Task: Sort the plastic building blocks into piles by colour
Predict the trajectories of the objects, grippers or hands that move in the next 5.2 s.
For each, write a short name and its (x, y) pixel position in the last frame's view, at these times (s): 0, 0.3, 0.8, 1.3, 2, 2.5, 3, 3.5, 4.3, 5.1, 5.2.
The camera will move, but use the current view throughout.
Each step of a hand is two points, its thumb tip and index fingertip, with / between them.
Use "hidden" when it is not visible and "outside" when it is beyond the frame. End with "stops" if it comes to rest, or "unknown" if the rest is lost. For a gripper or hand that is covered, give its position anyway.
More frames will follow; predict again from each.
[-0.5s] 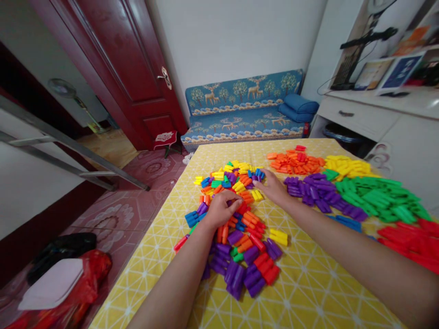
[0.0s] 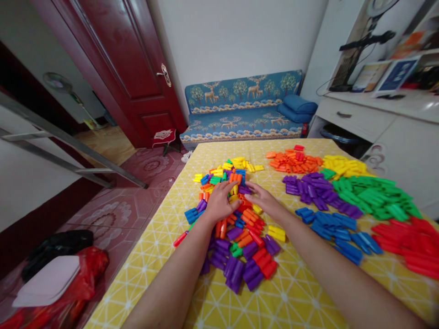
bunch of purple blocks: (244, 190) (249, 194) (250, 194) (251, 195) (251, 191) (250, 194) (252, 195) (255, 191) (242, 194) (318, 178) (319, 178)
left hand: (240, 201)/(239, 181) (238, 202)/(244, 185) (237, 192)/(239, 182) (239, 199)/(238, 183) (238, 197)/(241, 180) (221, 182)/(225, 184) (236, 195)/(236, 187) (234, 191)/(235, 178) (238, 194)/(240, 179) (242, 201)/(245, 195) (242, 201)/(245, 195)
right hand: (244, 195)/(243, 183) (245, 202)/(243, 186) (249, 197)/(248, 188) (248, 199)/(246, 184) (252, 196)/(249, 184) (251, 198)/(245, 192) (251, 199)/(242, 190) (252, 193)/(250, 189) (245, 200)/(241, 196) (315, 180)/(320, 178) (315, 180)/(320, 178)

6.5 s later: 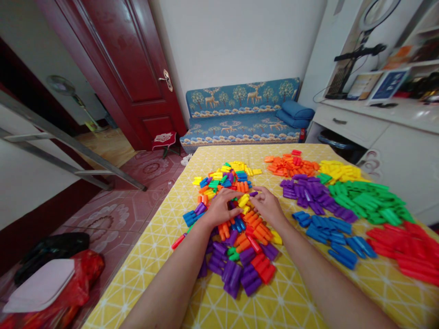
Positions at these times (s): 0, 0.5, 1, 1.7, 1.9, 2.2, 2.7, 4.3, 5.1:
bunch of orange blocks: hidden hidden hidden (255, 229) (255, 229) (255, 229) (255, 229) (255, 229) (249, 213)
left hand: (244, 210)/(245, 195) (243, 207)/(244, 196) (242, 206)/(243, 195) (241, 204)/(241, 193) (240, 202)/(241, 192) (237, 199)/(240, 192) (240, 203)/(241, 197) (238, 202)/(242, 198) (236, 198)/(240, 195)
right hand: (251, 198)/(252, 189) (244, 205)/(242, 193) (240, 217)/(241, 195) (245, 202)/(245, 197) (242, 207)/(241, 195) (248, 204)/(243, 187) (248, 197)/(244, 193) unknown

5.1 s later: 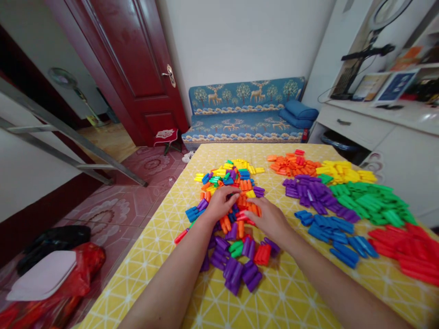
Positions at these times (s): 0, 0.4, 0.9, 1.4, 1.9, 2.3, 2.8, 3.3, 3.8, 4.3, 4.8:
bunch of orange blocks: (251, 211) (253, 203) (253, 202) (252, 200) (250, 199) (254, 195) (251, 199) (292, 166) hidden hidden hidden
wide red plastic block: (263, 255) (263, 255) (263, 255) (263, 255) (263, 255) (263, 255) (263, 255) (263, 255) (263, 255) (265, 226) (266, 204)
left hand: (239, 196)/(243, 193) (236, 207)/(248, 193) (237, 204)/(246, 197) (238, 206)/(245, 201) (242, 205)/(244, 195) (244, 202)/(243, 198) (246, 204)/(243, 204) (244, 202)/(244, 203) (244, 201)/(245, 203) (218, 178)/(229, 181) (221, 180)/(230, 182)
right hand: (247, 213)/(246, 201) (251, 205)/(249, 193) (248, 205)/(247, 193) (252, 202)/(250, 191) (252, 199)/(251, 189) (263, 193)/(258, 187) (247, 202)/(247, 194) (284, 164)/(286, 163) unknown

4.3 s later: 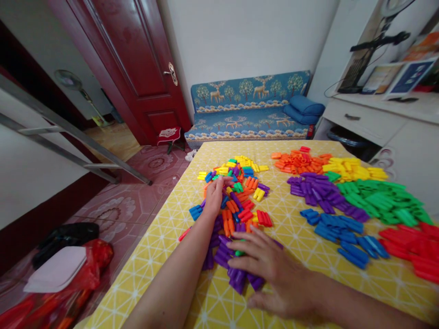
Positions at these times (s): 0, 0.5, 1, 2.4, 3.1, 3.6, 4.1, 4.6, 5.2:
small bunch of orange blocks: hidden hidden hidden (259, 194) (256, 195) (256, 195) (256, 195) (253, 191) (244, 192)
wide red plastic block: (271, 228) (270, 203) (270, 202) hidden hidden hidden hidden hidden hidden
left hand: (221, 176)/(232, 180) (224, 178)/(233, 180) (235, 184)/(240, 183) (253, 194)/(259, 190) (253, 186)/(253, 179) (207, 149)/(217, 142) (198, 124)/(208, 112) (240, 193)/(241, 183) (242, 195)/(246, 186)
right hand: (250, 296)/(230, 262) (230, 216)/(225, 203) (256, 167)/(260, 162) (257, 199)/(256, 187) (262, 189)/(262, 183) (258, 189)/(254, 186) (243, 203)/(220, 205) (262, 189)/(260, 187) (249, 199)/(249, 187)

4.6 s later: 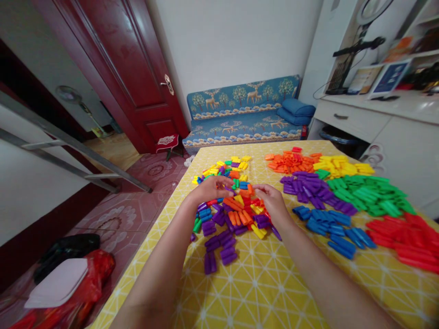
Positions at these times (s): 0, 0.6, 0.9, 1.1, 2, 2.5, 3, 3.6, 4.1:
left hand: (234, 194)/(235, 185) (237, 196)/(240, 187) (243, 202)/(246, 192) (242, 200)/(245, 191) (249, 212)/(248, 195) (239, 203)/(240, 192) (240, 203)/(245, 189) (243, 203)/(245, 190) (242, 205)/(247, 194)
right hand: (255, 189)/(253, 187) (244, 200)/(243, 188) (249, 196)/(248, 191) (252, 195)/(250, 190) (257, 192)/(256, 189) (241, 200)/(242, 191) (243, 200)/(246, 194) (246, 197)/(248, 187) (255, 190)/(257, 183)

